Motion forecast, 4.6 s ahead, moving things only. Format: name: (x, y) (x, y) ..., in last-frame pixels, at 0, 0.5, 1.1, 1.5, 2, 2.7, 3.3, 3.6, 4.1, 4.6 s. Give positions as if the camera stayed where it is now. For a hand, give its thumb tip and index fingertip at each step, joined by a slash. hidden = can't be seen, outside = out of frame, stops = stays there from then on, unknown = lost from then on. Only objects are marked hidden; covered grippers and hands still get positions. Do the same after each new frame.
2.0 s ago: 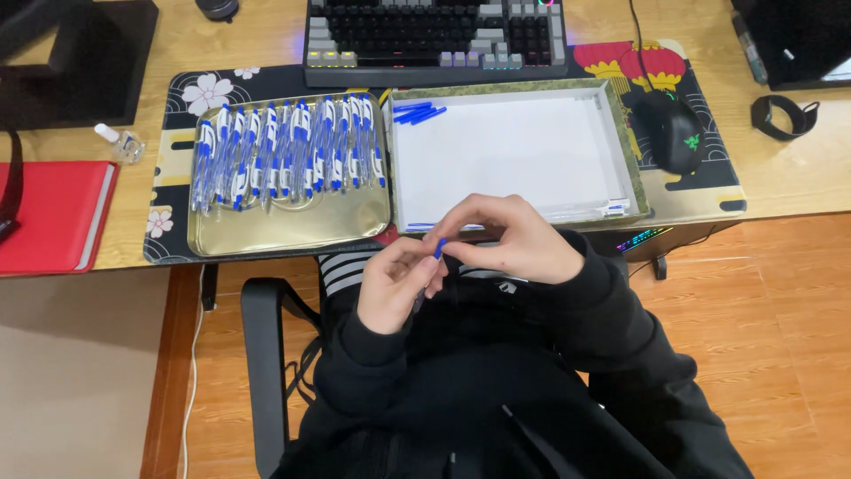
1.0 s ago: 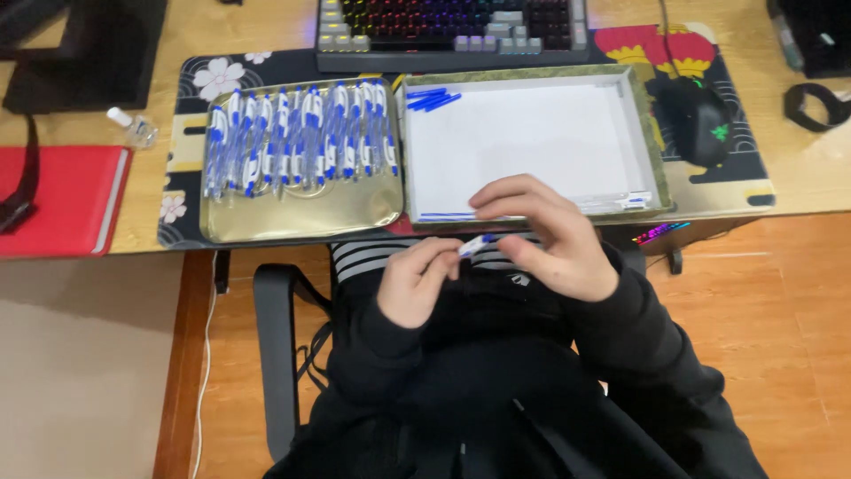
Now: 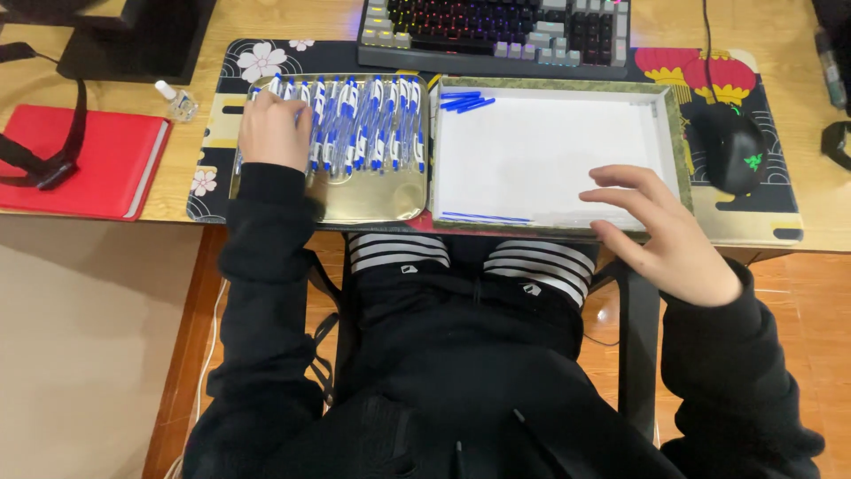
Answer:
clear pen barrel with white clip: hidden hidden (546, 178) (446, 208) (449, 197) (481, 260) (479, 262) (476, 262) (477, 261) (466, 252)
left hand: (305, 108)/(306, 109) (509, 227)/(506, 205) (545, 219)/(539, 178) (445, 236)/(456, 218) (431, 243)/(429, 240) (494, 262)/(504, 252) (498, 257)/(504, 250) (498, 261)/(499, 251) (500, 259)/(498, 249) (487, 247)/(485, 236)
right hand: (598, 223)/(581, 200) (599, 220)/(594, 212) (562, 168)/(557, 152) (595, 118)/(613, 118) (624, 116)/(629, 113) (571, 143)/(565, 134) (513, 251)/(506, 245) (509, 256)/(500, 249) (507, 257)/(501, 247) (507, 216)/(499, 205)

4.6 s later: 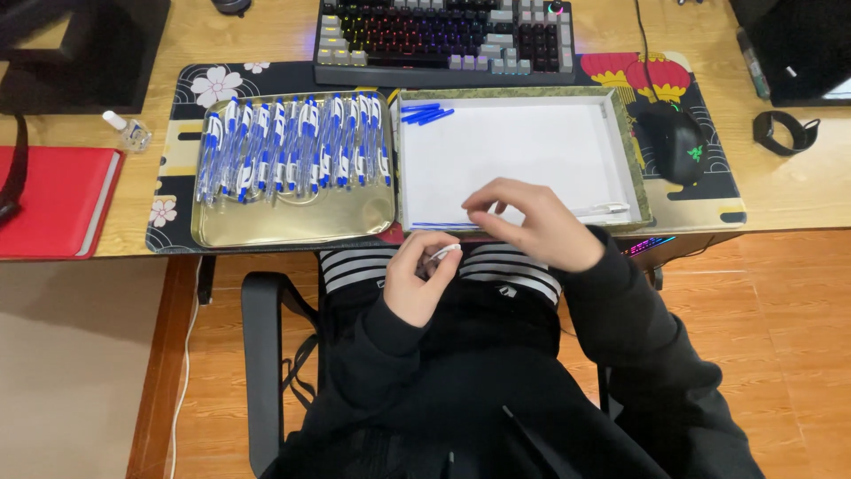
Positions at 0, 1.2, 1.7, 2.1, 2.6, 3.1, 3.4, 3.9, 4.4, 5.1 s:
clear pen barrel with white clip: (437, 257) (425, 253) (417, 254) (409, 251) (410, 248) (413, 248) (414, 250) (414, 252) (405, 249) (413, 261)
blue pen plunger: hidden hidden hidden hidden hidden hidden hidden (439, 123) (453, 159) (452, 233)
left hand: (458, 250)/(455, 239) (447, 240)/(451, 228) (443, 241)/(445, 234) (429, 236)/(431, 231) (430, 238)/(431, 223) (433, 238)/(436, 230) (434, 240)/(439, 233) (438, 240)/(440, 232) (423, 235)/(423, 226) (437, 249)/(441, 238)
right hand: (473, 217)/(465, 208) (456, 195)/(427, 145) (489, 161)/(483, 147) (490, 164)/(488, 155) (484, 121)/(469, 107) (538, 62)/(528, 59) (524, 48)/(523, 56) (446, 120)/(442, 114) (451, 160)/(434, 153) (441, 250)/(443, 244)

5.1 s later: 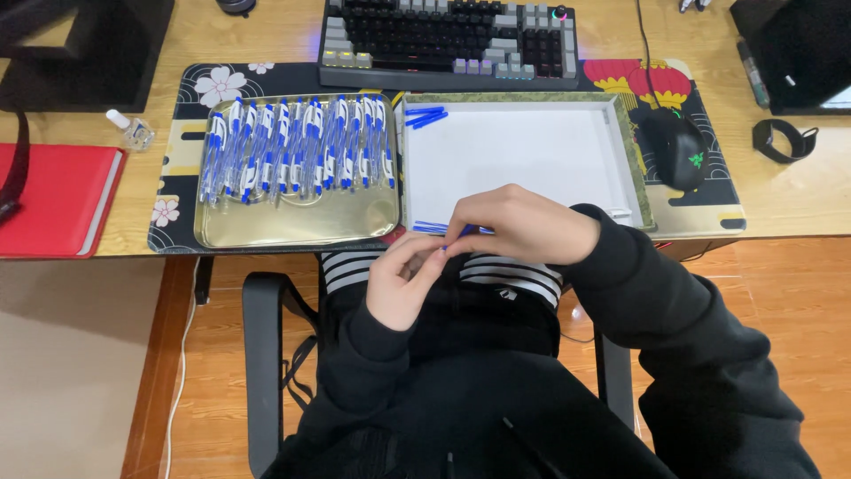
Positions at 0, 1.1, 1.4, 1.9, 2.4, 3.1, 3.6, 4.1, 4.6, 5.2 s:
blue pen plunger: (460, 236) (432, 227) (435, 229) (443, 231) (435, 228) (423, 229) (422, 232) (388, 231) (386, 245) hidden
left hand: (444, 251)/(448, 240) (427, 244)/(441, 240) (430, 249)/(440, 239) (438, 250)/(447, 239) (432, 246)/(441, 240) (423, 243)/(437, 234) (422, 244)/(437, 232) (395, 237)/(420, 240) (387, 235)/(390, 265) (391, 233)/(411, 242)
right hand: (449, 252)/(450, 246) (659, 138)/(672, 113) stops

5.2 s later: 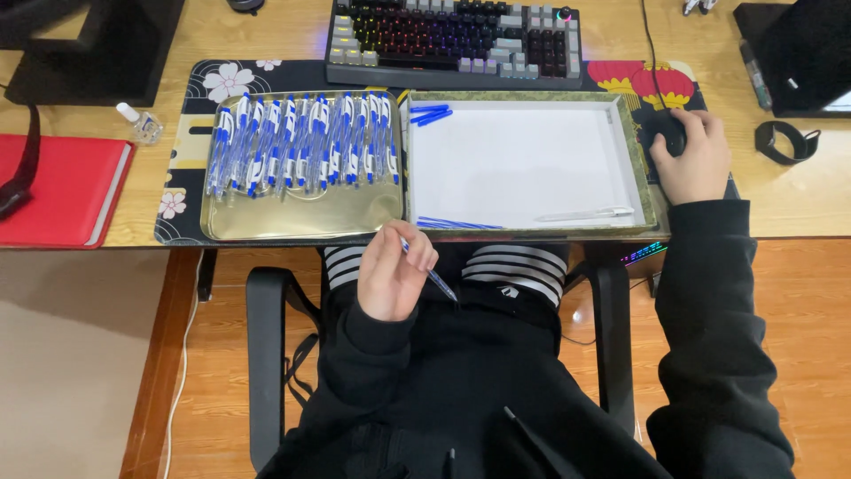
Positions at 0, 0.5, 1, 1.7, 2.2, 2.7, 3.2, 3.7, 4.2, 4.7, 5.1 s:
clear pen barrel with white clip: (423, 267) (421, 266) (425, 267) (430, 268) (424, 264) (413, 260) (361, 204) (332, 156) hidden hidden hidden
blue pen plunger: hidden hidden (393, 243) (388, 242) (385, 241) (372, 227) (315, 219) (300, 179) hidden hidden hidden
left hand: (394, 231)/(415, 240) (386, 228)/(409, 244) (386, 230)/(407, 234) (387, 233)/(401, 232) (379, 230)/(398, 234) (372, 228)/(388, 227) (338, 212)/(336, 202) (317, 170)/(305, 154) (365, 176)/(356, 155) (378, 176)/(362, 159) (421, 201)/(410, 175)
right hand: (661, 137)/(674, 113) (662, 136)/(675, 112) (662, 136)/(676, 112) (662, 136)/(675, 112) (660, 136)/(673, 111) (665, 135)/(678, 110) (665, 137)/(678, 111) (664, 139)/(678, 115) (665, 139)/(677, 115) (651, 132)/(648, 122) (582, 224)/(574, 215)

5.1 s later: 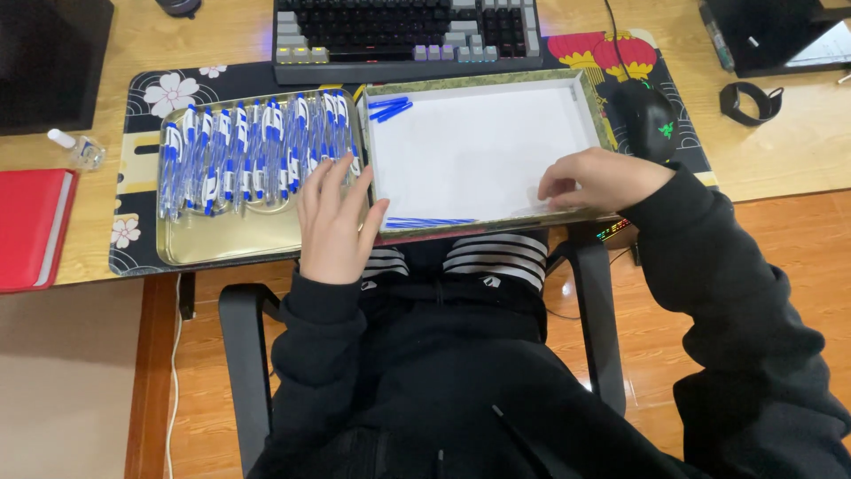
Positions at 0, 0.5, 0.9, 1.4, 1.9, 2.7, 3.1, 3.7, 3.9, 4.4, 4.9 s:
clear pen barrel with white clip: hidden hidden hidden (561, 206) (563, 199) (484, 155) (458, 174) (449, 194) (440, 213) (408, 232) (408, 237)
left hand: (384, 201)/(371, 174) (457, 235)/(444, 217) (458, 240)/(426, 235) (565, 205)/(542, 209) (557, 202)/(553, 196) (481, 164)/(487, 141) (452, 182)/(461, 162) (440, 199)/(449, 182) (443, 215)/(450, 197) (410, 243)/(410, 222) (410, 246)/(410, 225)
right hand: (553, 205)/(544, 197) (561, 113)/(568, 115) (574, 92)/(583, 96) (585, 95)/(589, 103) (565, 97)/(583, 105) (521, 131)/(514, 127) (492, 149)/(483, 148) (474, 176)/(462, 168) (467, 198)/(452, 175) (430, 224)/(428, 214) (436, 221)/(432, 215)

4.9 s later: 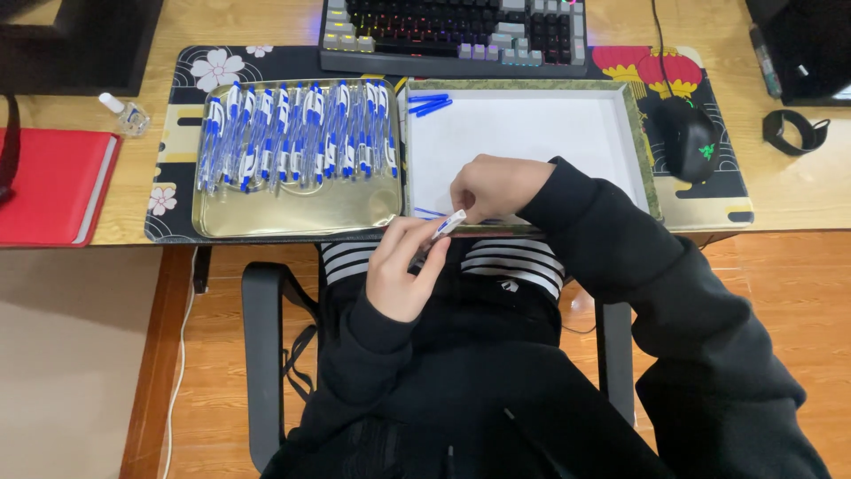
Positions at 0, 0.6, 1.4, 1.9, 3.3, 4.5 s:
clear pen barrel with white clip: (440, 230) (416, 221) (419, 248) (413, 246) (403, 244) (437, 263)
thin blue ink refill: (449, 216) (448, 189) (474, 203) (480, 203) hidden hidden
blue pen plunger: hidden (439, 108) (439, 108) (439, 108) (435, 128) (486, 242)
left hand: (445, 239)/(448, 218) (419, 230)/(421, 212) (443, 238)/(449, 229) (436, 231)/(441, 225) (428, 234)/(426, 224) (460, 252)/(466, 244)
right hand: (465, 219)/(462, 212) (463, 200)/(459, 194) (487, 193)/(495, 153) (497, 194)/(516, 168) (454, 144)/(440, 131) (464, 254)/(459, 248)

